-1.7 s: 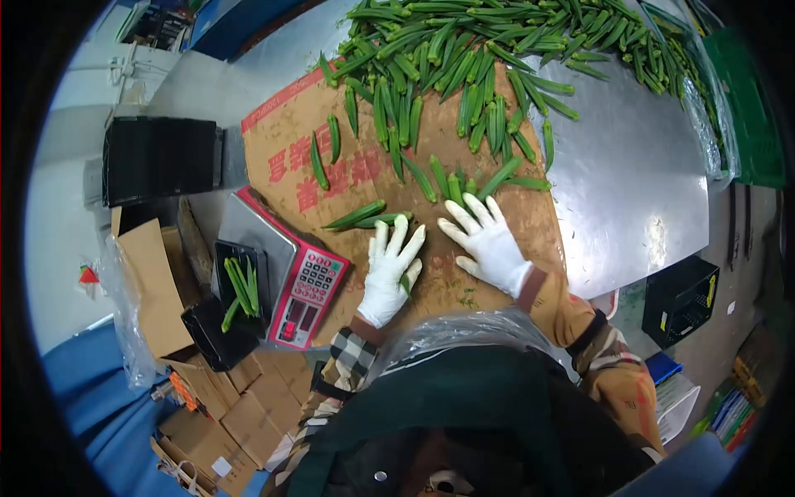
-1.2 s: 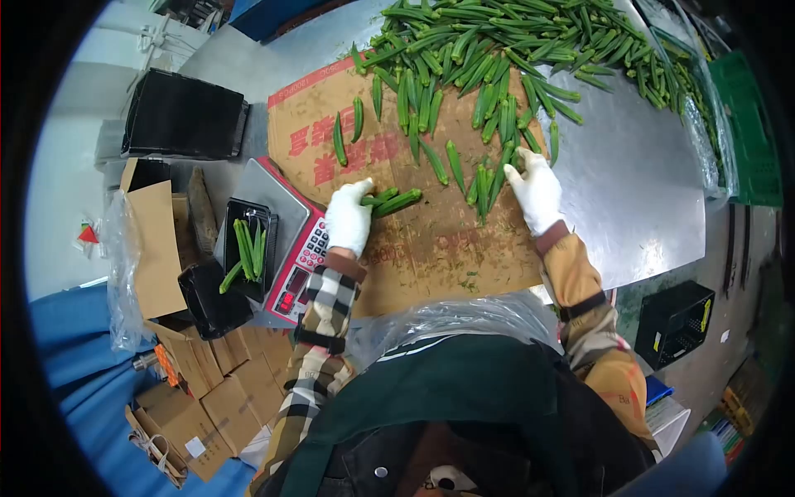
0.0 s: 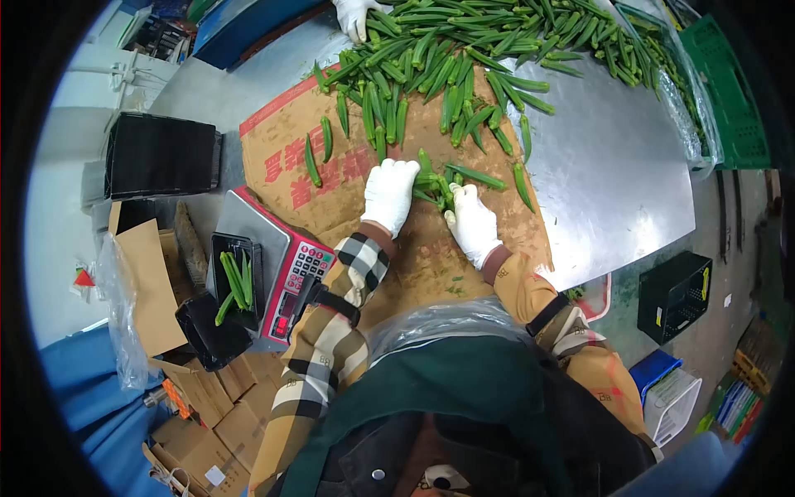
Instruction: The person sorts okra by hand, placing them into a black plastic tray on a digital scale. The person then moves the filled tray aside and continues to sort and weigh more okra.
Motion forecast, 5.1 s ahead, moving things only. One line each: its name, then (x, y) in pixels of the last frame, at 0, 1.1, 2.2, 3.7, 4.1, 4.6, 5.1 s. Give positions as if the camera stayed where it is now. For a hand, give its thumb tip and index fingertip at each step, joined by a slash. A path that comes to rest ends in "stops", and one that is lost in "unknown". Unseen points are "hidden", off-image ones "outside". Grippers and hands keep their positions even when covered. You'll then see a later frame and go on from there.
black plastic tray: (236, 281) (236, 281) (236, 281) (241, 276) (238, 153) (259, 84) (259, 84)
bunch of green okra: (425, 186) (392, 238) (244, 282) (245, 277) (242, 156) (261, 83) (261, 83)
bunch of green okra: (450, 191) (421, 256) (449, 253) (469, 242) (465, 233) (484, 218) (478, 172)
left hand: (408, 180)/(414, 172) (398, 241)/(406, 213) (204, 315)/(193, 315) (235, 314)/(224, 318) (230, 195)/(231, 190) (231, 148)/(212, 145) (199, 334)/(206, 334)
right hand: (448, 213)/(454, 185) (417, 260)/(409, 229) (439, 249)/(431, 232) (452, 219)/(445, 220) (449, 208)/(441, 209) (467, 200)/(459, 200) (491, 172)/(480, 152)

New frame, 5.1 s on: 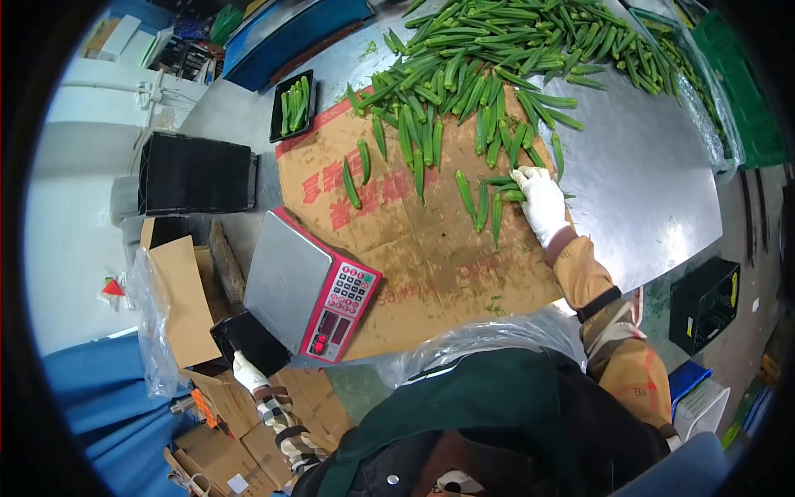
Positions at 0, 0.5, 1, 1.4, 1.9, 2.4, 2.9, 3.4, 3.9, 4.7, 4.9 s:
black plastic tray: (250, 343) (207, 343) (273, 299) stops
bunch of green okra: (513, 191) (487, 208) (471, 196) (465, 192) (446, 173) (427, 124) (434, 164) (416, 209) (243, 297) (248, 322) (248, 322)
small handful of okra pods: (350, 184) (350, 184) (350, 184) (342, 163) (370, 126) (397, 118) (394, 160) (409, 206) (243, 288) hidden hidden
left hand: (235, 349)/(242, 349) (213, 352)/(213, 352) (312, 230)/(304, 214) (354, 172)/(345, 169) (378, 136)/(366, 131) (411, 126)/(395, 125) (406, 166)/(411, 150) (427, 219)/(387, 187) (253, 298)/(234, 275) (255, 357)/(259, 350) (257, 349)/(256, 345)
right hand: (526, 192)/(515, 172) (489, 222)/(502, 199) (474, 210)/(487, 182) (471, 212)/(480, 183) (448, 195)/(459, 166) (424, 144)/(446, 119) (435, 169)/(428, 159) (418, 196)/(410, 193) (234, 298)/(252, 280) (532, 240)/(524, 236) (487, 250)/(482, 239)

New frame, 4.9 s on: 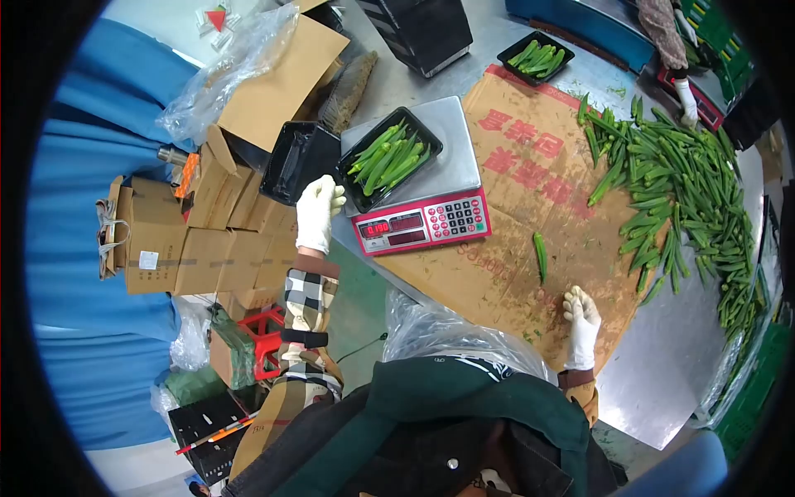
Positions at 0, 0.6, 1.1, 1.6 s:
left hand: (328, 180)/(327, 175) (388, 174)/(383, 168) (386, 178)/(375, 179) (393, 178)/(383, 180)
right hand: (574, 299)/(575, 288) (552, 296)/(554, 285) stops

